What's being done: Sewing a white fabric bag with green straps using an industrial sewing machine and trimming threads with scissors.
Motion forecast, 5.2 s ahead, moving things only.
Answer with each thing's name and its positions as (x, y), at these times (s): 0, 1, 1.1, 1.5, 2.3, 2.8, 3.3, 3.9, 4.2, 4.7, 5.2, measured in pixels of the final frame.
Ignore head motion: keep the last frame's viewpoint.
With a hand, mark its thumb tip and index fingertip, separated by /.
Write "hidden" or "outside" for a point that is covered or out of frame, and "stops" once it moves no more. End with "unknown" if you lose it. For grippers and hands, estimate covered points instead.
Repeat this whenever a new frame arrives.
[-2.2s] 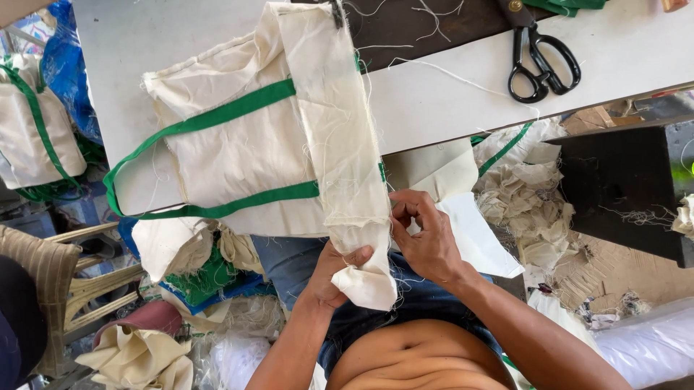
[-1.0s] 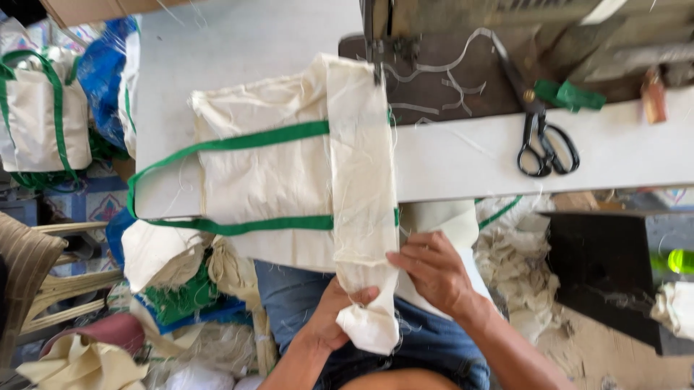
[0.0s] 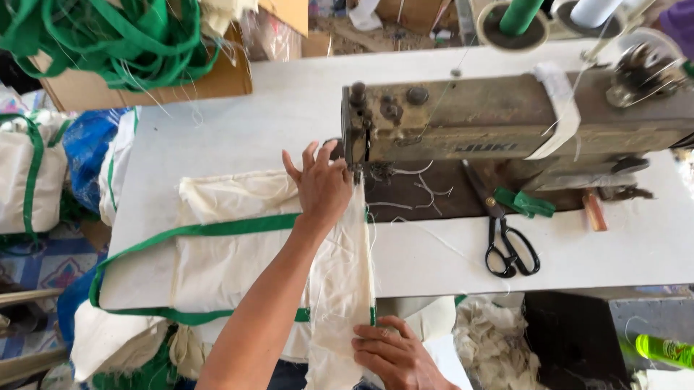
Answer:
white fabric bag with green straps: (273, 255) (267, 242) (267, 240) (264, 223) (272, 203) (270, 182) (270, 174) (270, 163) (270, 152) (270, 143) (279, 140)
left hand: (345, 170)/(346, 178) (341, 157)/(337, 145) (344, 164)/(335, 141) (344, 148)/(337, 136) (346, 152)/(348, 151) (346, 146)/(351, 144) (348, 160)/(354, 160) (354, 172)/(353, 174) (348, 153)/(349, 158) (350, 159)/(353, 150) (355, 211)/(351, 202)
right hand: (354, 374)/(356, 357) (356, 330)/(351, 330) (361, 328)/(352, 331) (361, 302)/(352, 305) (360, 279)/(354, 280) (360, 254)/(355, 254) (359, 243)/(354, 241) (365, 228)/(353, 231) (367, 210)/(354, 211) (362, 203)/(353, 206) (364, 202)/(357, 205)

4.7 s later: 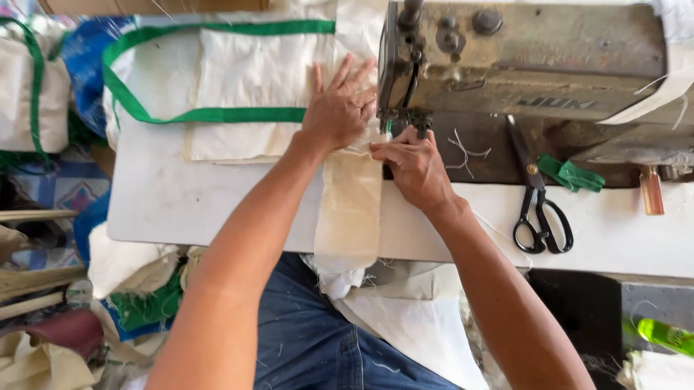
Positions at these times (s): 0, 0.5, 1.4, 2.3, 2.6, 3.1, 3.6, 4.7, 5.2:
white fabric bag with green straps: (287, 74) (298, 71) (298, 67) (303, 63) (302, 64) (300, 57) (298, 48) (291, 46) (292, 44)
left hand: (376, 101)/(380, 91) (376, 161)/(373, 152) (373, 147)/(369, 150) (382, 156)/(376, 155) (387, 160)/(381, 154) (380, 150)/(382, 144) (377, 142)/(381, 134) (374, 133)/(375, 132) (373, 132)/(377, 130)
right hand: (385, 153)/(375, 156) (386, 153)/(379, 155) (387, 152)/(388, 157) (383, 186)/(391, 166) (381, 187)/(391, 168) (379, 176)/(392, 157) (377, 171)/(392, 149) (576, 202)/(577, 207) unknown

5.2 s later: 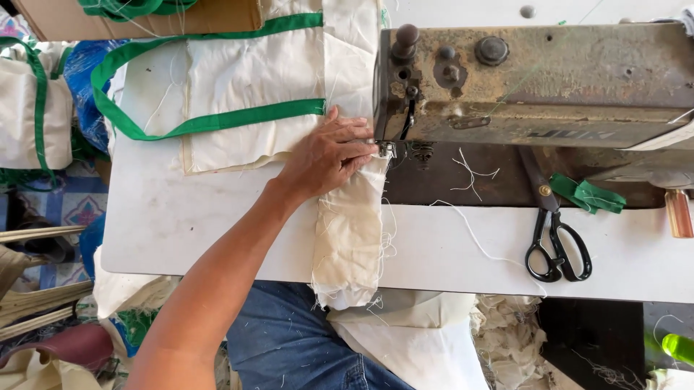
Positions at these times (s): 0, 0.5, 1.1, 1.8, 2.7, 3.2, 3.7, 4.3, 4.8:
white fabric bag with green straps: (282, 67) (280, 66) (256, 161) (298, 280) (309, 297) (302, 266) (316, 263) (313, 264) (324, 253)
left hand: (370, 156)/(374, 153) (372, 157)/(364, 118) (286, 242)/(239, 201) (380, 198)/(375, 192) (376, 210)/(367, 184) (303, 149)/(340, 127) (324, 192)/(332, 151) (333, 182)/(324, 144) (364, 267)/(352, 219)

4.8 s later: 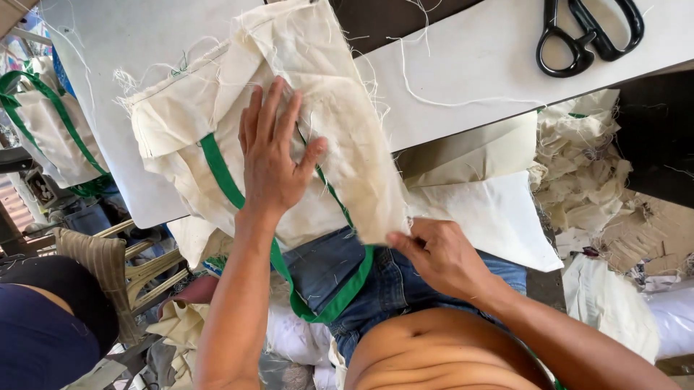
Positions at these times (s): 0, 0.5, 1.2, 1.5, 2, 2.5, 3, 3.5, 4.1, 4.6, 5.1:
white fabric bag with green straps: (282, 141) (279, 139) (272, 141) (271, 146) (268, 142) (265, 142) (273, 154) (270, 162) (271, 157) (266, 158) (268, 164)
left hand: (329, 141)/(300, 93) (321, 138)/(297, 94) (311, 128)/(289, 82) (312, 125)/(301, 85) (337, 135)/(306, 59) (198, 146)/(138, 135) (216, 234)/(217, 227) (205, 242)/(215, 240) (206, 236)/(211, 237) (203, 236)/(208, 237) (202, 242)/(206, 237)
right hand: (394, 233)/(425, 258) (396, 198)/(415, 191) (388, 226)/(408, 207) (384, 227)/(401, 206) (385, 222)/(415, 237) (390, 217)/(408, 217) (385, 225)/(404, 237) (381, 233)/(410, 251) (388, 238)/(403, 243) (388, 245)/(404, 252) (386, 244)/(408, 235)

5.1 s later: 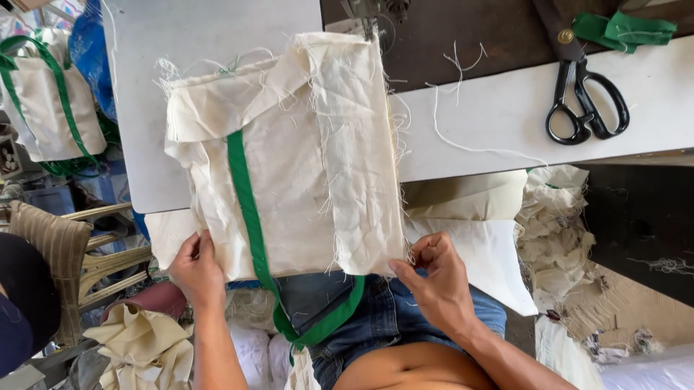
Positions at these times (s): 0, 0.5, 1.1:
white fabric bag with green straps: (293, 168) (291, 167) (300, 151)
left hand: (204, 233)/(207, 229) (391, 273)/(391, 261) (329, 268)/(328, 264)
right hand: (394, 261)/(416, 256) (388, 262)/(407, 244) (403, 213)/(403, 212)

